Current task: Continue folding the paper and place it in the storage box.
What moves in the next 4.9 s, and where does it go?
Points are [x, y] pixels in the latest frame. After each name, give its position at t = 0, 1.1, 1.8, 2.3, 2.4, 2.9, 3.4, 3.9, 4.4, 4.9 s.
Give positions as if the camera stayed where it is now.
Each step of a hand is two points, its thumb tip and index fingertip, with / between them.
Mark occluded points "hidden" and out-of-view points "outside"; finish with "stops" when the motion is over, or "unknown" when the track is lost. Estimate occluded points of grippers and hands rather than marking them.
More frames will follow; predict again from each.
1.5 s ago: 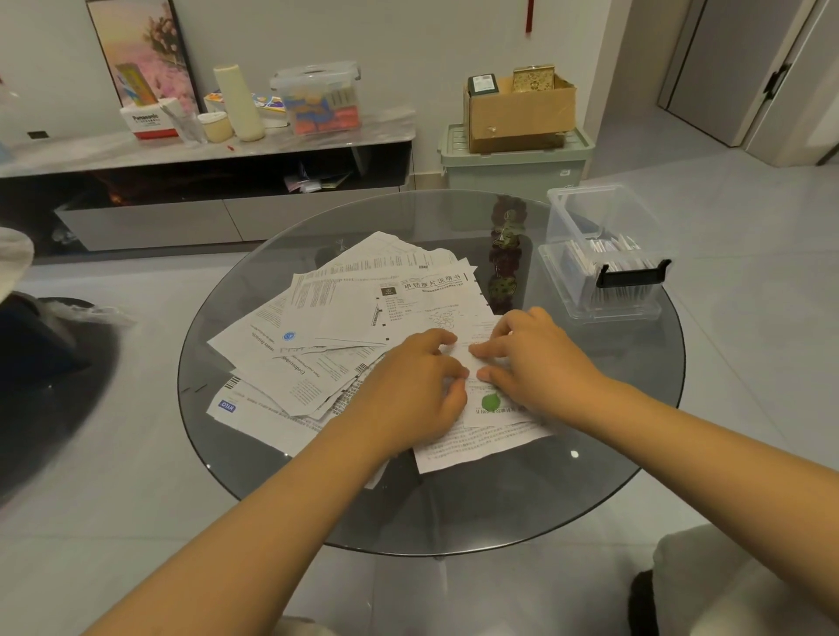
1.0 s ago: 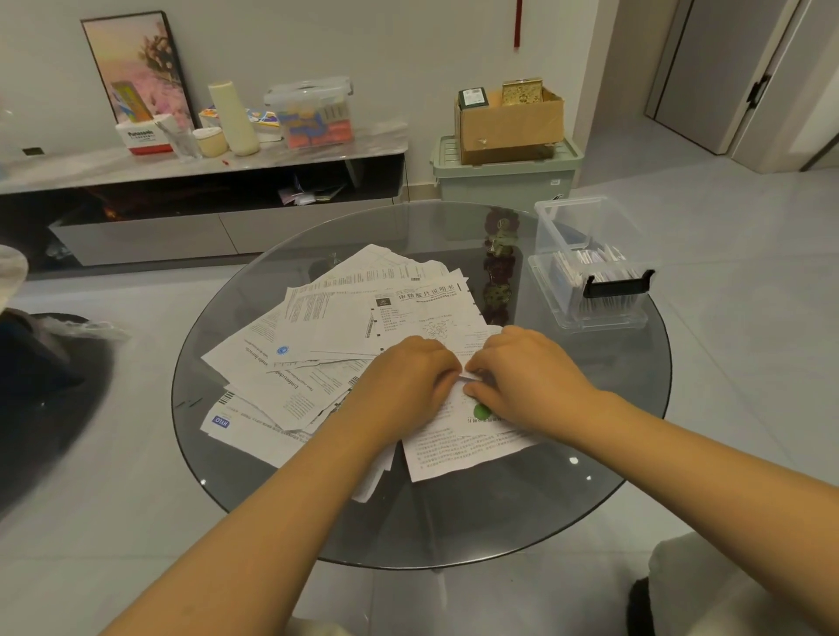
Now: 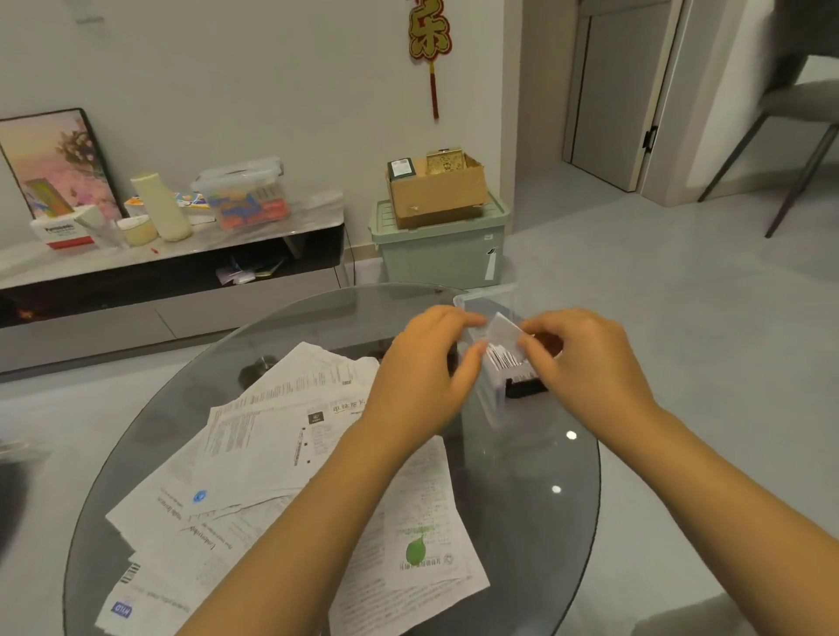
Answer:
small folded white leaflet: [505, 333] [538, 344] hidden hidden hidden hidden hidden hidden hidden hidden
leaflet with green leaf logo: [409, 538] [409, 538] [409, 538] [409, 538] [409, 538] [409, 538] [409, 538] [409, 538] [425, 515] [435, 491]
left hand: [485, 339]/[488, 320] [549, 360]/[531, 377] [551, 360]/[532, 378] [554, 363]/[553, 356] [553, 366]/[560, 355] [540, 363]/[537, 326] [456, 490]/[454, 429] [419, 573]/[413, 481] [433, 603]/[424, 511] [420, 530]/[401, 448]
right hand: [522, 333]/[512, 330] [561, 321]/[546, 316] [559, 337]/[542, 339] [572, 321]/[548, 307] [575, 317]/[552, 301] [566, 314]/[541, 308] [477, 448]/[460, 439] [441, 571]/[422, 503] [437, 521]/[439, 526] [435, 531]/[423, 449]

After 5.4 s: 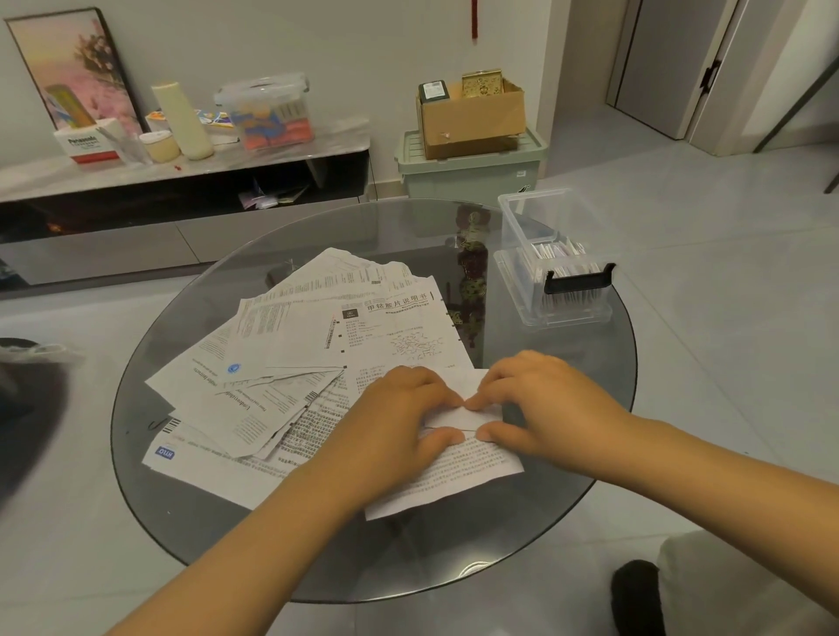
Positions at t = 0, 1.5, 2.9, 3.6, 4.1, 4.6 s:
leaflet with green leaf logo: [461, 414] [471, 413] [481, 338] [600, 236] [604, 257] hidden
left hand: [468, 424]/[470, 389] [488, 426]/[477, 399] [475, 325]/[478, 304] [570, 244]/[577, 238] [598, 246]/[599, 253] [591, 240]/[562, 273]
right hand: [463, 419]/[444, 385] [488, 418]/[483, 409] [489, 334]/[494, 327] [628, 218]/[604, 204] [629, 243]/[596, 234] [593, 243]/[570, 242]

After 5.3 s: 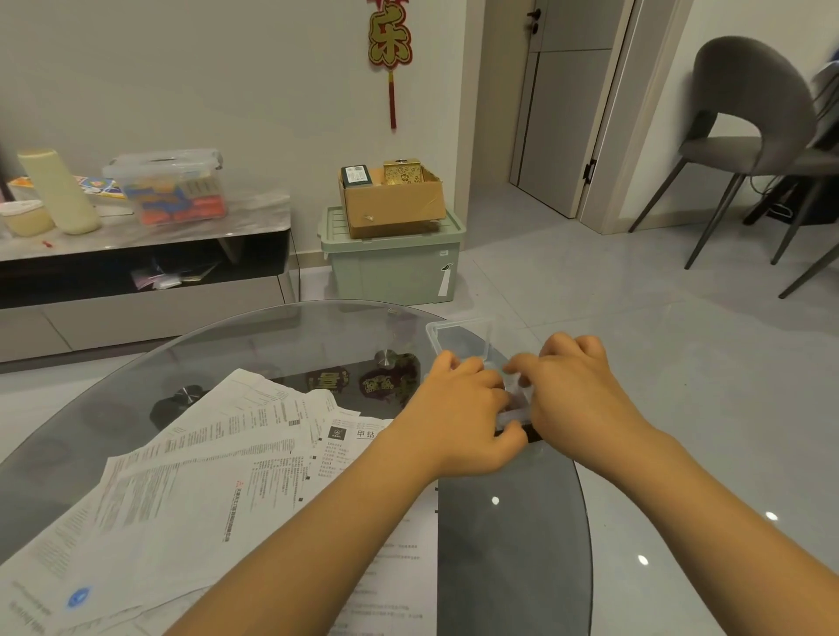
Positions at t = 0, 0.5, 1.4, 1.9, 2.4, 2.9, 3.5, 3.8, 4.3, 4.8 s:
leaflet with black logo and QR code: [397, 557] [397, 557] [397, 557] [397, 557] [360, 574] [356, 620] [338, 588] [321, 589] [318, 608] [314, 633]
left hand: [522, 415]/[514, 410] [541, 414]/[527, 389] [484, 479]/[475, 412] outside/[391, 580] outside outside [306, 627]/[297, 633] [274, 620]/[290, 591] outside/[233, 552] outside
right hand: [525, 382]/[495, 356] [559, 374]/[524, 331] [504, 438]/[469, 408] [416, 633]/[392, 580] outside [425, 615]/[432, 616] [394, 618]/[395, 571] outside/[341, 586] outside/[365, 511] outside/[317, 620]

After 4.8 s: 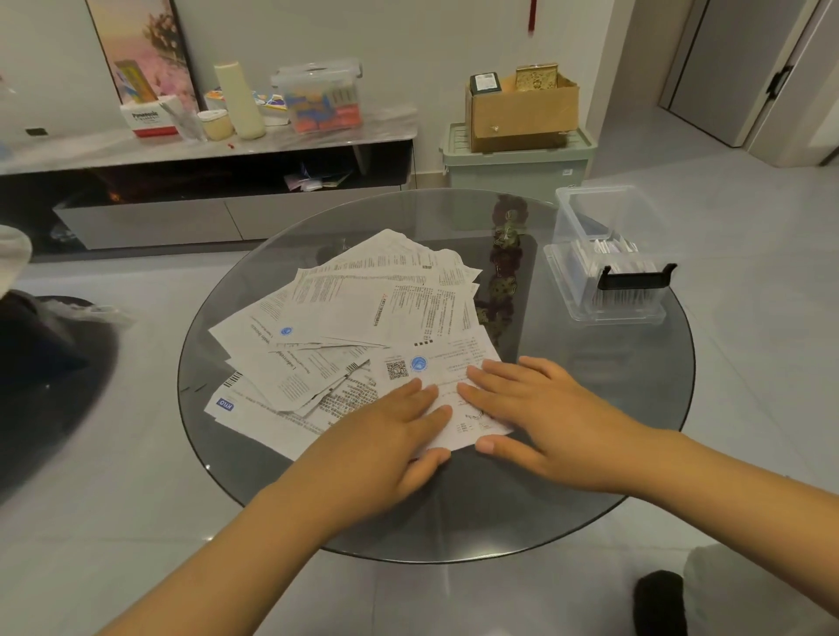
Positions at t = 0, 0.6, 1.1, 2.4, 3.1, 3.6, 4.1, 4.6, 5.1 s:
leaflet with black logo and QR code: [443, 387] [465, 398] [459, 400] [487, 436] [461, 420] [470, 425] [484, 426] [463, 426] [480, 406]
left hand: [455, 447]/[459, 398] [440, 402]/[425, 394] [440, 414]/[443, 354] [508, 520]/[501, 420] [457, 434]/[459, 348] [473, 461]/[467, 419] [465, 414]/[471, 421] [457, 417]/[462, 402] [465, 397]/[471, 403]
right hand: [481, 440]/[449, 373] [495, 385]/[501, 382] [474, 401]/[465, 336] [520, 447]/[522, 455] [470, 436]/[463, 350] [492, 427]/[456, 403] [480, 423]/[494, 433] [477, 447]/[478, 441] [490, 401]/[493, 412]

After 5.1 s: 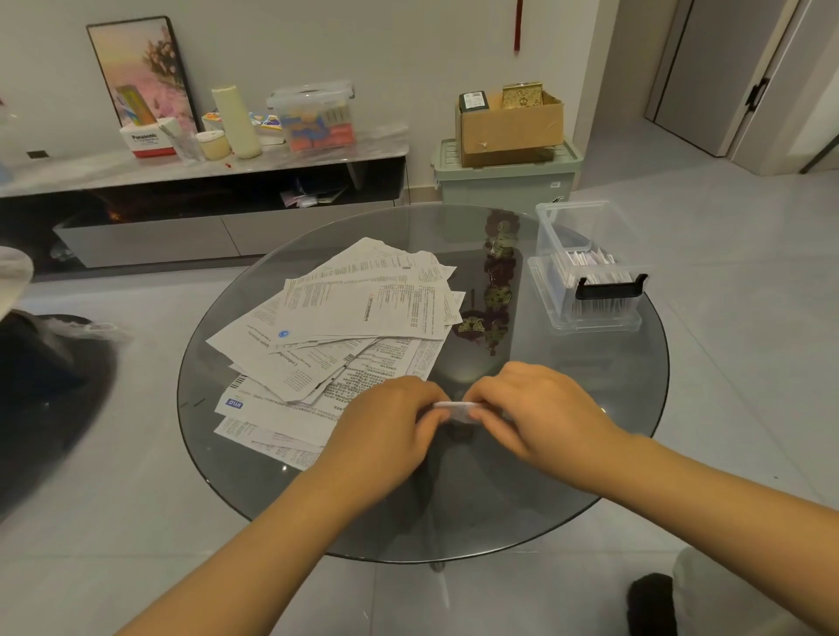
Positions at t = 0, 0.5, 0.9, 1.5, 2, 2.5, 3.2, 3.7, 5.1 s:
leaflet with black logo and QR code: [458, 410] [506, 344] [588, 222] [639, 232] [629, 239] [621, 271] hidden hidden hidden
leaflet with red logo: [366, 309] [366, 309] [366, 309] [366, 309] [366, 309] [366, 309] [366, 309] [366, 309] [460, 344]
left hand: [449, 404]/[456, 410] [479, 329]/[489, 344] [553, 236]/[552, 208] [651, 278]/[635, 278] [645, 275]/[607, 284] [645, 278]/[620, 284] [645, 300]/[606, 290] [623, 261]/[619, 228] [455, 367]/[475, 358]
right hand: [472, 407]/[476, 418] [513, 330]/[502, 333] [609, 225]/[598, 228] [652, 232]/[645, 208] [644, 235]/[632, 235] [638, 253]/[619, 259] [654, 236]/[641, 231] [608, 224]/[607, 215] [483, 369]/[469, 351]

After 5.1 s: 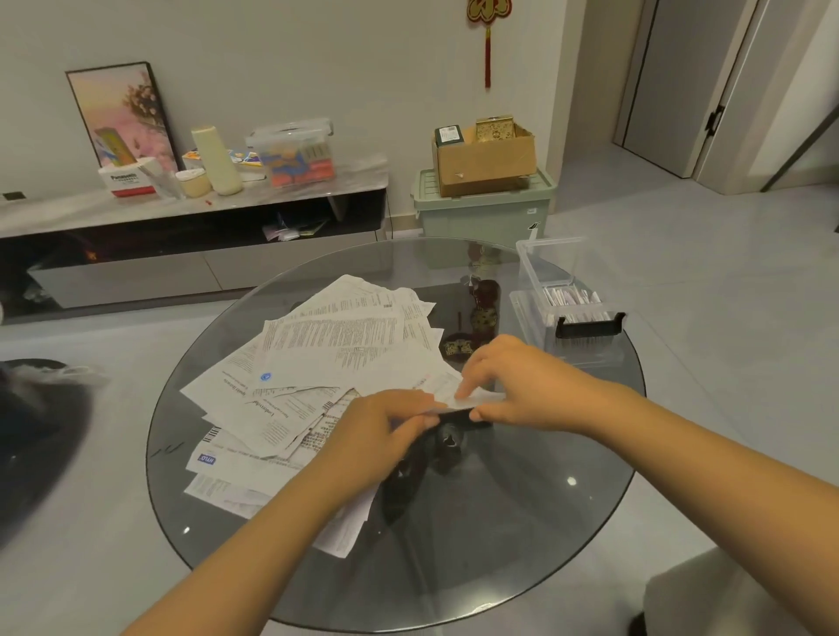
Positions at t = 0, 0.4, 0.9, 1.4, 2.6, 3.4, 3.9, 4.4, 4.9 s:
leaflet with red logo: [439, 384] [467, 436] [463, 448] [463, 452] [465, 443] [474, 474] [467, 467] [453, 442] [451, 448]
left hand: [434, 411]/[453, 401] [441, 431]/[452, 431] [448, 479]/[427, 384] [438, 487]/[439, 487] [450, 454]/[446, 405] [468, 491]/[466, 468] [490, 527]/[473, 472] [468, 461]/[465, 469] [447, 465]/[437, 401]
right hand: [462, 412]/[447, 393] [471, 422]/[480, 413] [483, 472]/[467, 385] [475, 486]/[455, 447] [469, 448]/[455, 400] [481, 510]/[457, 476] [492, 506]/[500, 520] [459, 449]/[454, 445] [457, 459]/[452, 409]

